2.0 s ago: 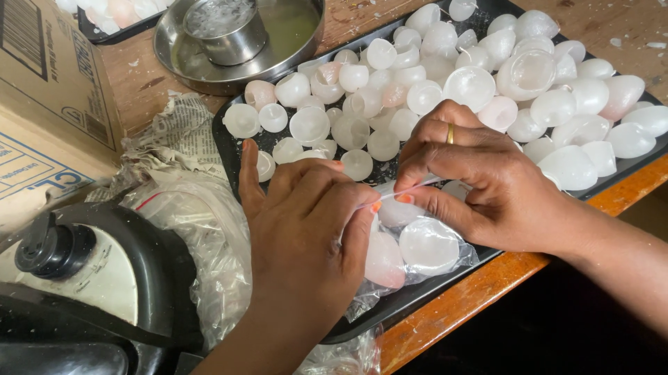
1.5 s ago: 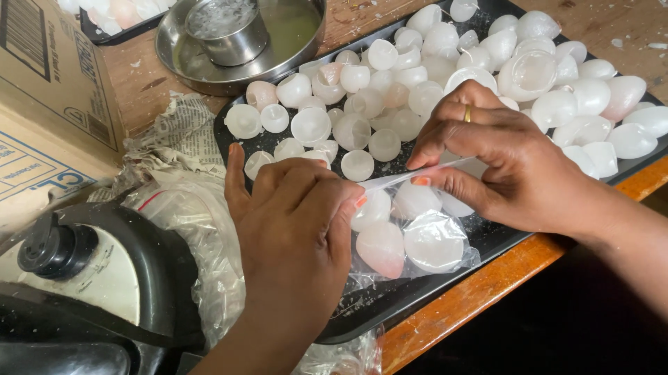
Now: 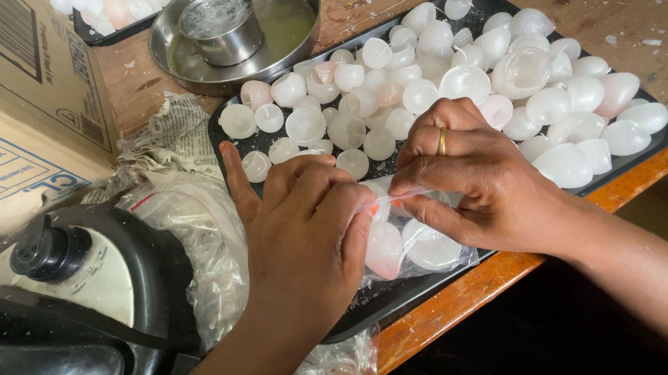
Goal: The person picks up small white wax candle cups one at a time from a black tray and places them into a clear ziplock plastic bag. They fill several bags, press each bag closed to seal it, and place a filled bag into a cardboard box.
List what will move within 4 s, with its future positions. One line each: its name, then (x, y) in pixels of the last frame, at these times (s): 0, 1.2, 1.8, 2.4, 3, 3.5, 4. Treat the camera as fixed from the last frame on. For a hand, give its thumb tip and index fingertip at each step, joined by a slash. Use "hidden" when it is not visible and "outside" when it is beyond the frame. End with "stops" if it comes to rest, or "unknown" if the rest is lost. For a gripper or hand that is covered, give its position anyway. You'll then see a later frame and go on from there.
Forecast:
clear ziplock bag with white and pink wax cups: (415, 234) (414, 233) (437, 203) outside (636, 222) (535, 233) (539, 234)
left hand: (369, 210)/(365, 204) (348, 213)/(367, 195) (342, 168)/(336, 174) (608, 160)/(600, 173) (606, 192)/(594, 191) (520, 195)/(515, 198) (545, 203)/(537, 202)
right hand: (397, 214)/(398, 200) (427, 196)/(409, 187) (494, 140)/(497, 130) outside outside (555, 216)/(540, 220) (552, 233)/(550, 234)

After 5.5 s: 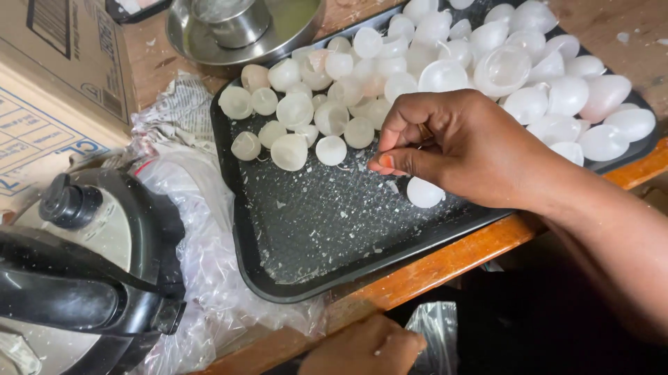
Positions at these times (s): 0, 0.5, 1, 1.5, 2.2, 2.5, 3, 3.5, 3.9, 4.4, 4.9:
clear ziplock bag: (433, 335) (335, 213) (351, 228) (349, 220) (342, 209) (337, 205) (342, 180) (335, 181) (348, 233) (346, 261) (352, 269)
left hand: (405, 364)/(402, 348) (270, 205)/(267, 187) (312, 203)/(288, 188) (319, 221)/(306, 193) (299, 205)/(278, 184) (281, 190)/(275, 180) (282, 191)/(272, 171) (260, 202)/(264, 182) (324, 207)/(340, 180) (350, 222)/(355, 190) (335, 237)/(352, 231)
right hand: (386, 165)/(386, 160) (380, 197)/(371, 193) (390, 212)/(371, 194) (373, 176)/(368, 156) (379, 181)/(367, 149) (375, 177)/(368, 156) (386, 159)/(392, 163) (388, 172)/(398, 176) (367, 208)/(381, 222) (390, 215)/(359, 189) (375, 221)/(351, 179)

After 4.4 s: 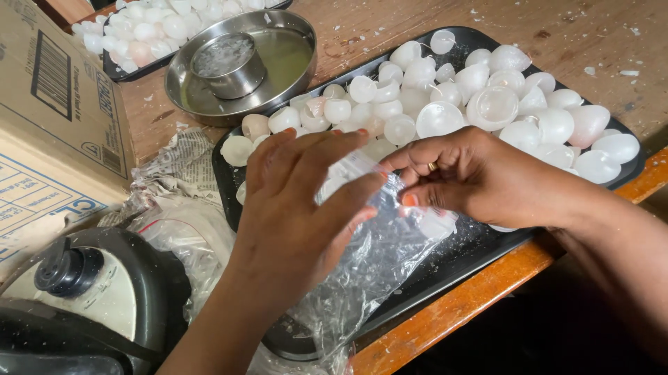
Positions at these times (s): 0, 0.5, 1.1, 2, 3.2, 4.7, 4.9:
clear ziplock bag: (365, 255) (370, 263) (360, 257) (361, 268) (366, 259) (361, 274) (366, 270)
small white wax cup: hidden hidden hidden hidden (361, 255) (347, 276) (352, 263)
white wax cup: (439, 121) (439, 121) (439, 121) (439, 121) (439, 121) (384, 184) (374, 226)
left hand: (371, 212)/(380, 175) (351, 227)/(372, 222) (358, 200)/(344, 192) (342, 221)/(366, 213) (320, 209)/(362, 163) (342, 199)/(349, 175) (350, 197)/(356, 182)
right hand: (413, 202)/(377, 173) (396, 210)/(368, 162) (456, 160)/(443, 132) (448, 198)/(425, 155) (454, 124)/(443, 91) (397, 186)/(391, 188) (399, 211)/(375, 195)

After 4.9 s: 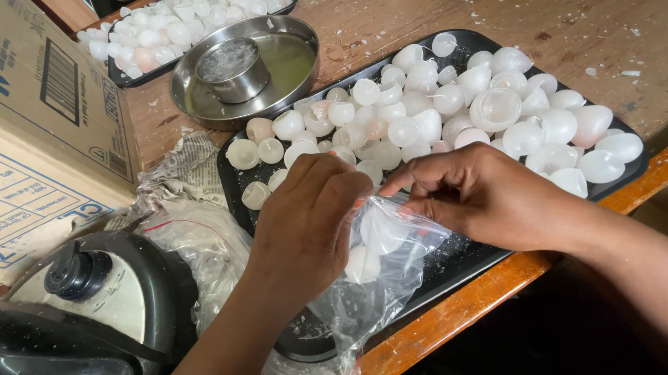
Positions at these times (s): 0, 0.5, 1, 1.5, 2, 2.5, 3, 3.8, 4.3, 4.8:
clear ziplock bag: (376, 271) (371, 254) (362, 223) (355, 206) (346, 206) (352, 213) (360, 234) (358, 237) (336, 230) (367, 191)
small white wax cup: (361, 265) (356, 248) (350, 245) (326, 239) (322, 245) (323, 250) (324, 262) (316, 253) (303, 256) (357, 247)
white wax cup: (382, 227) (381, 217) (385, 224) (356, 220) (349, 223) (351, 229) (357, 248) (350, 239) (333, 240) (392, 239)
large white wax cup: (536, 199) (536, 199) (536, 199) (536, 199) (536, 199) (536, 199) (485, 134) (367, 192) (363, 238) (393, 222)
left hand: (359, 199)/(365, 184) (354, 186)/(338, 155) (323, 172)/(319, 156) (309, 168)/(297, 132) (307, 165)/(295, 137) (330, 191)/(330, 191) (344, 201)/(334, 161) (343, 188)/(343, 153) (314, 173)/(316, 148) (288, 159)/(271, 120)
right hand: (407, 212)/(383, 197) (419, 209)/(395, 205) (440, 211)/(431, 221) (434, 182)/(412, 158) (521, 204)/(509, 188) (551, 194)/(550, 165) (487, 174)/(463, 136) (390, 207)/(377, 173) (411, 245)/(383, 228) (418, 184)/(409, 178)

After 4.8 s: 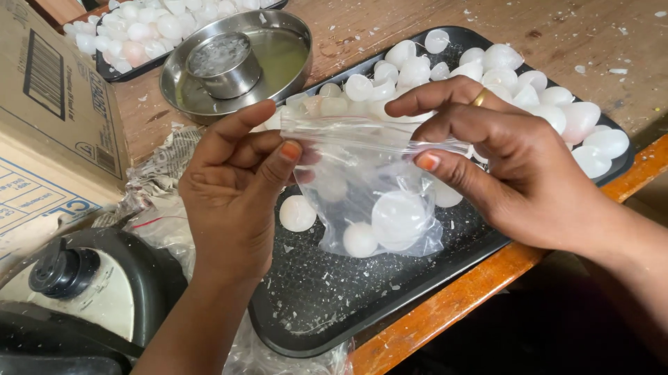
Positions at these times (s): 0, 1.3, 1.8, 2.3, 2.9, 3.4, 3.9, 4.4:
clear ziplock bag: (371, 182) (362, 254) (361, 232) (361, 208) (364, 206) (361, 213) (373, 216) (387, 218)
small white wax cup: (360, 240) hidden (297, 267) (306, 249) (315, 245) (311, 247) hidden hidden
white wax cup: (397, 231) (328, 269) (329, 245) (335, 229) (346, 225) (340, 224) (362, 224) (362, 221)
large white wax cup: (399, 214) (321, 302) (332, 284) (337, 264) (347, 258) (344, 258) (368, 253) (360, 268)
white wax cup: hidden hidden hidden hidden (413, 110) (388, 179) (395, 203) (401, 213)
left hand: (288, 148)/(271, 108) (369, 274)/(343, 189) (338, 184)/(347, 156) (334, 179)/(326, 120) (340, 177)/(334, 122) (334, 174)/(331, 123) (352, 188)/(356, 167) (381, 242)/(363, 190)
right hand: (424, 175)/(414, 168) (476, 85)/(493, 69) (435, 139)/(416, 100) (435, 146)/(429, 126) (435, 117)/(441, 106) (419, 180)/(402, 177) (417, 192)/(402, 190) (437, 215)/(427, 185)

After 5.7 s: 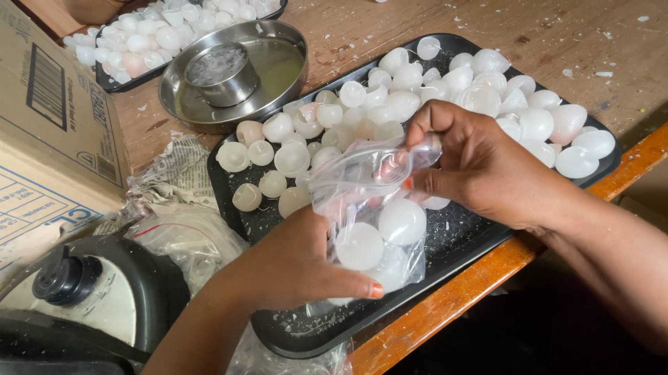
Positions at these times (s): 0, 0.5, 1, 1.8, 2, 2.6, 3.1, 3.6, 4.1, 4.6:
small white wax cup: hidden (336, 285) (339, 279) (346, 285) (343, 284) (339, 273) (340, 270) (339, 267) stops
white wax cup: (359, 246) (356, 252) (354, 242) (360, 250) (357, 246) (347, 238) (349, 234) (353, 232) stops
large white wax cup: (386, 269) (388, 269) (390, 267) (402, 272) (400, 270) (394, 263) (395, 258) stops
white wax cup: (402, 222) (397, 225) (398, 221) (402, 238) (398, 239) (386, 232) (387, 229) (391, 227) stops
left hand: (376, 292)/(389, 197) (360, 237)/(361, 170) (317, 169)/(330, 157) (356, 226)/(365, 195) (353, 209)/(353, 172) (338, 191)/(342, 181) (350, 199)/(355, 184) (360, 204)/(364, 195) (356, 204)/(358, 193) (363, 207)/(362, 203)
right hand: (408, 186)/(407, 156) (396, 188)/(392, 168) (410, 163)/(399, 155) (426, 150)/(415, 124) (417, 152)/(409, 119) (409, 185)/(391, 167) (399, 200)/(385, 186) (403, 193)/(392, 185) (393, 204)/(388, 191) (393, 203)/(387, 194)

